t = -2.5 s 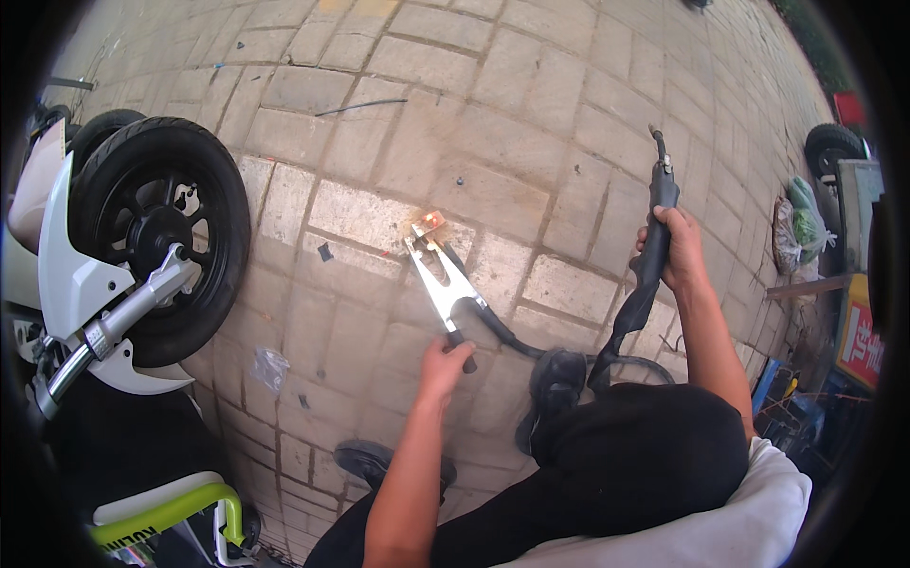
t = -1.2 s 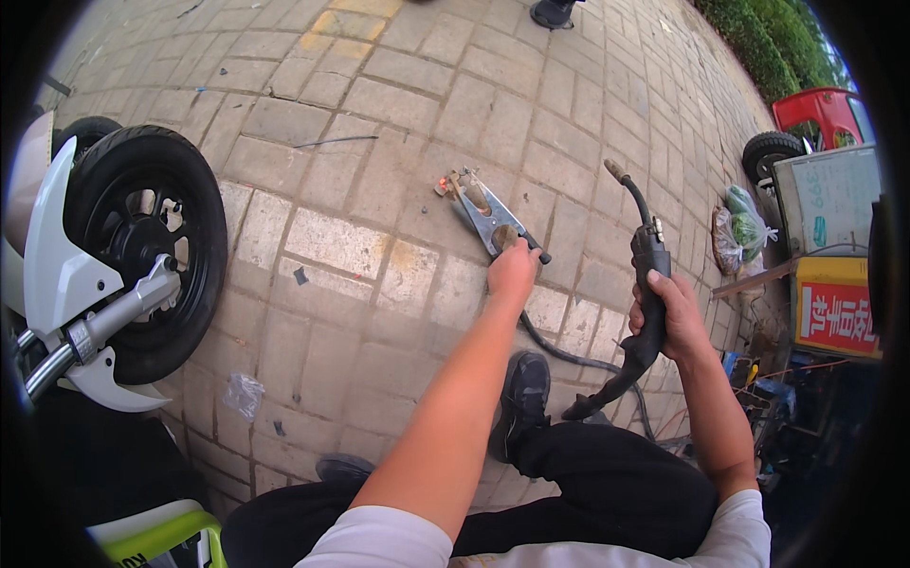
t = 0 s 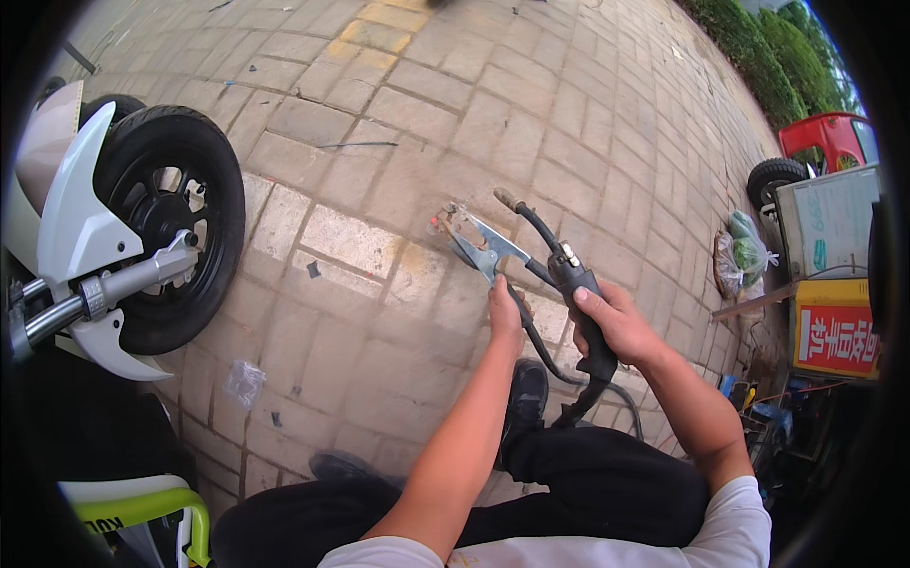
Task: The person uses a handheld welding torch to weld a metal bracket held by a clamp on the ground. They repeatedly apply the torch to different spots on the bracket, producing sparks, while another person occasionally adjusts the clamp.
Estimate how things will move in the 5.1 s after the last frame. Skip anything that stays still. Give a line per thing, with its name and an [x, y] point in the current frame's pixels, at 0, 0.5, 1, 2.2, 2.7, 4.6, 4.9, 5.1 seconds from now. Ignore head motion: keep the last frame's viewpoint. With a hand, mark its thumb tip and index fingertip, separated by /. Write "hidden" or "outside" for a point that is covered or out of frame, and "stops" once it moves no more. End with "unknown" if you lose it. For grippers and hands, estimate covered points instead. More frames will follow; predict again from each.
silver ground clamp with black handles: [489, 253] [482, 270] [483, 258] hidden [482, 258] stops
black welding torch: [580, 291] [520, 319] [490, 311] [479, 299] stops
small metal bracket: [442, 219] [426, 224] [427, 227] hidden [426, 231] stops
left hand: [500, 275]/[510, 286] [503, 300]/[500, 300] [505, 299]/[502, 296] [502, 289]/[508, 286] [490, 290]/[502, 282] [505, 288]/[506, 288] stops
right hand: [575, 287]/[575, 311] [521, 308]/[514, 320] [496, 299]/[494, 311] [482, 291]/[483, 301] stops

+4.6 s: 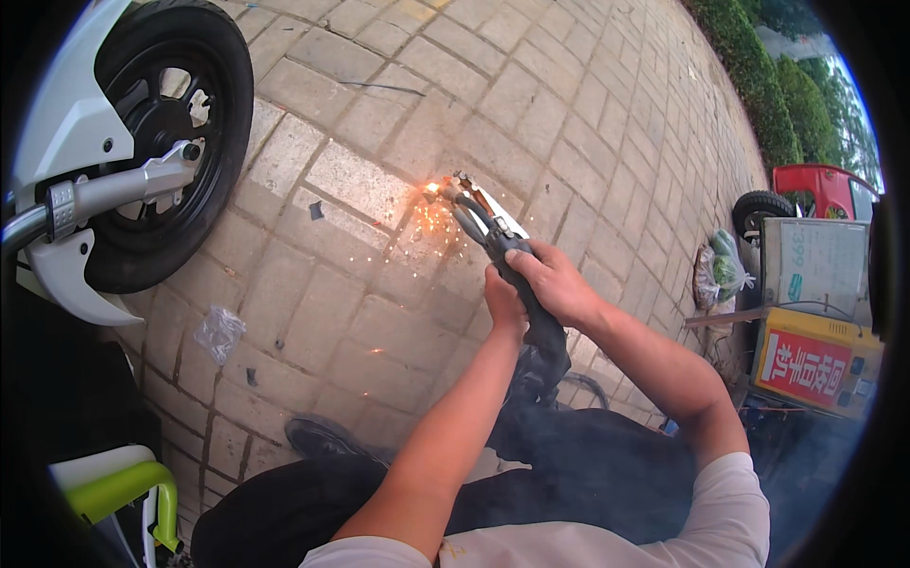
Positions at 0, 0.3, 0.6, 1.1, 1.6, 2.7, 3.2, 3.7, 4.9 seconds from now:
silver ground clamp with black handles: [492, 223] [492, 223] [492, 223] [491, 223] [488, 222] [508, 234] [557, 247] [490, 291] [494, 202]
black welding torch: [513, 258] [513, 257] [513, 256] [515, 257] [514, 257] [639, 250] [654, 282] [609, 263] [609, 263]
small metal bracket: [435, 190] [437, 190] [436, 190] [435, 191] [434, 190] [448, 185] [516, 174] [511, 197] [521, 157]
left hand: [514, 258]/[512, 259] [513, 260]/[513, 265] [512, 260]/[515, 258] [515, 259]/[510, 259] [517, 264]/[514, 257] [525, 270]/[522, 269] [563, 296]/[563, 297] [518, 347]/[516, 356] [458, 321]/[461, 328]
right hand: [510, 253]/[504, 261] [511, 251]/[504, 264] [509, 250]/[504, 261] [515, 253]/[508, 266] [516, 252]/[508, 270] [647, 236]/[635, 241] [658, 258]/[657, 266] [568, 274]/[547, 267] [502, 224]/[506, 238]

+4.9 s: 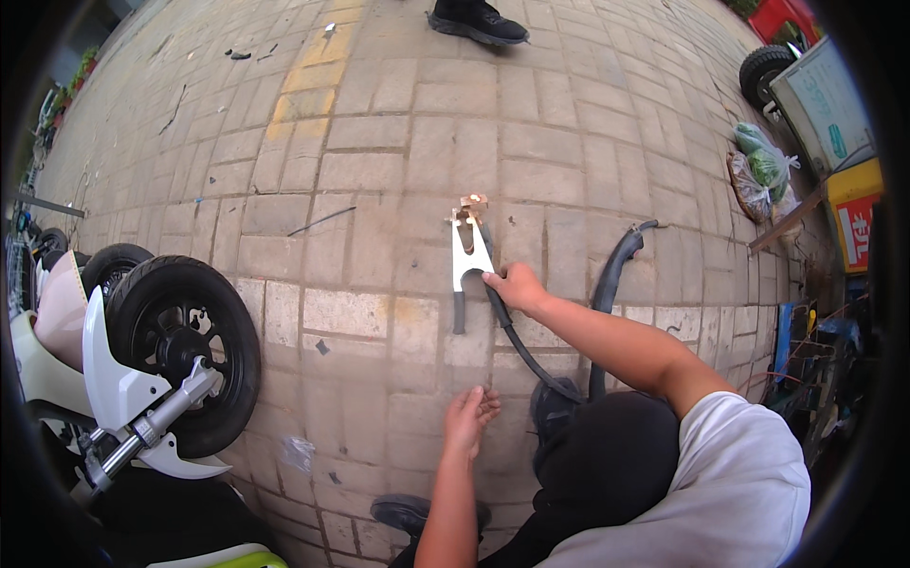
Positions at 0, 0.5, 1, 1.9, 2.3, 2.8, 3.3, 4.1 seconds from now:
silver ground clamp with black handles: [471, 260] [475, 261] [471, 262] [463, 266] [463, 266] [464, 265] [463, 266] [495, 234]
small metal bracket: [473, 203] [478, 203] [473, 204] [467, 207] [468, 207] [470, 209] [463, 207] [483, 171]
left hand: [476, 388]/[485, 390] [417, 483]/[419, 481] [367, 556]/[354, 538] [367, 536]/[357, 526] [366, 532]/[357, 523] [366, 533]/[356, 522] [368, 535]/[358, 524] [354, 563]/[361, 538]
right hand: [486, 278]/[501, 285] [497, 304]/[502, 282] [496, 322]/[505, 308] [484, 314]/[493, 302] [484, 315]/[493, 304] [484, 314]/[493, 303] [481, 311]/[492, 310] [493, 287]/[514, 283]

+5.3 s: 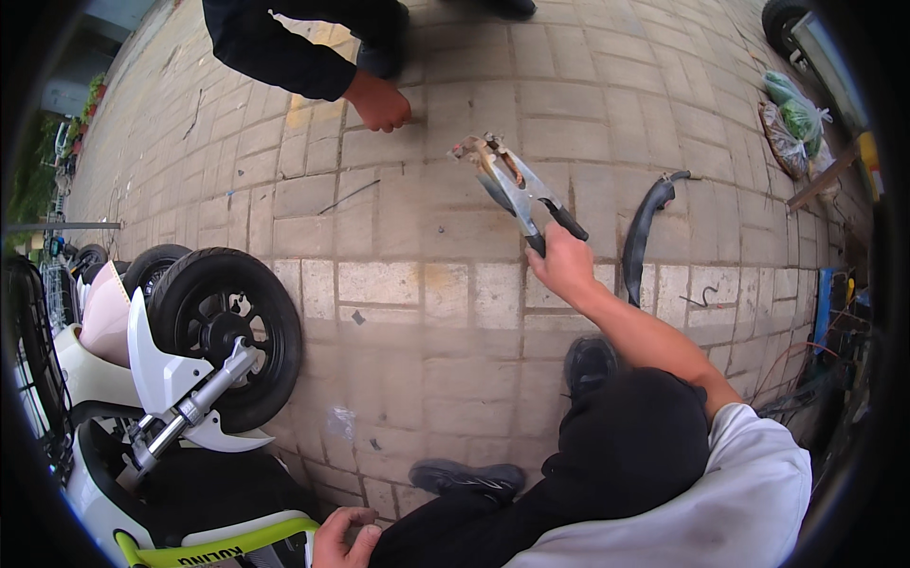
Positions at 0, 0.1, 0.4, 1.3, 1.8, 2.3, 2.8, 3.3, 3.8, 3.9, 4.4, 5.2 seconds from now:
silver ground clamp with black handles: [520, 193] [513, 200] [516, 201] [513, 203] [513, 203] [513, 203] [513, 203] [518, 205] [508, 237] [508, 237] [507, 240] [512, 246]
small metal bracket: [465, 148] [459, 183] [461, 184] [459, 184] [459, 184] [459, 184] [459, 184] [459, 184] [464, 193] [466, 190] [475, 191] [469, 195]
left hand: [376, 528]/[365, 511] [375, 529]/[366, 512] [380, 535]/[372, 519] [378, 539]/[370, 525] [378, 530]/[368, 515] [377, 529]/[368, 513] [385, 533]/[375, 520] [403, 539]/[403, 535] [414, 532]/[416, 529] [414, 531]/[416, 527] [414, 525]/[417, 523] [419, 532]/[423, 529]
right hand: [532, 255]/[548, 246] [531, 251]/[540, 240] [529, 253]/[542, 239] [533, 377]/[536, 363] [545, 391]/[546, 381] [546, 390]/[546, 380] [550, 314]/[557, 289] [551, 266]/[562, 210] [570, 255]/[573, 252] [561, 263]/[566, 246] [552, 268]/[554, 251] [473, 181]/[471, 185]

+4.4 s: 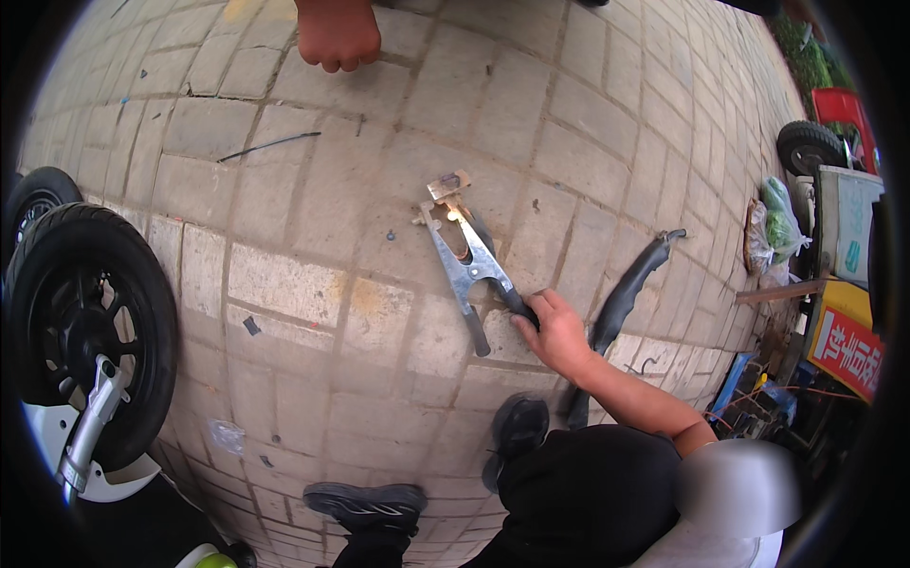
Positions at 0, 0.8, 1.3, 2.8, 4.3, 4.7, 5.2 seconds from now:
black welding torch: [647, 261] [647, 261] [646, 262] [587, 308] [559, 312] [561, 305] [558, 304]
left hand: outside outside outside [499, 339]/[478, 342] [510, 261]/[558, 277] stops
right hand: [518, 318]/[525, 297] [464, 186]/[453, 185] [632, 265]/[652, 265] [594, 303]/[581, 306] [526, 275]/[524, 286] [539, 269]/[532, 278] [535, 265]/[530, 283]

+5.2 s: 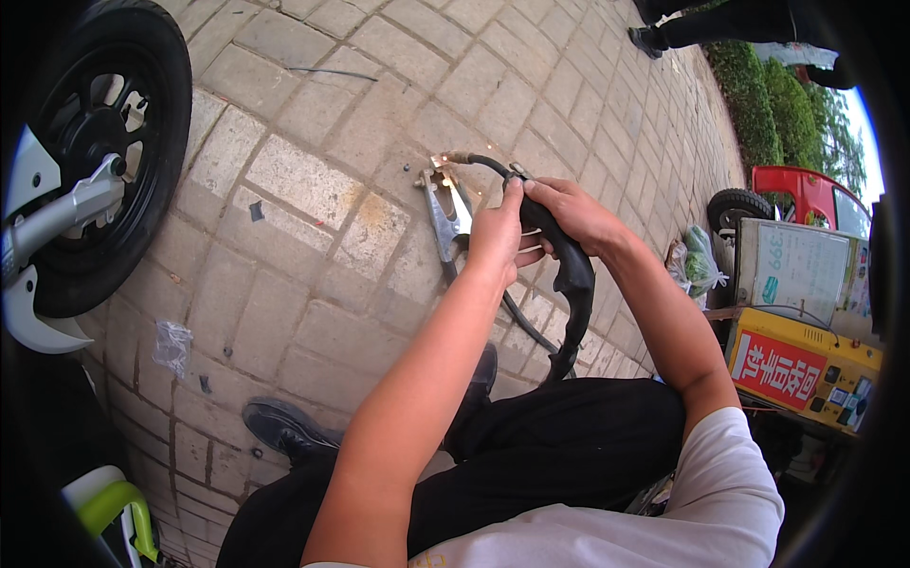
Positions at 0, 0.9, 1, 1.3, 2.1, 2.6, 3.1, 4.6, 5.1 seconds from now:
black welding torch: [537, 214] [538, 213] [538, 213] [535, 212] [546, 202] [564, 176] [550, 169] stops
left hand: [514, 178]/[536, 204] [515, 178]/[536, 207] [515, 177]/[536, 206] [513, 176]/[534, 203] [514, 191]/[528, 218] [474, 291]/[463, 266] [477, 304]/[466, 275] stops
right hand: [529, 180]/[517, 203] [527, 181]/[517, 202] [527, 181]/[517, 202] [526, 180]/[516, 201] [536, 175]/[527, 196] [550, 156]/[544, 179] [534, 147]/[532, 172] stops

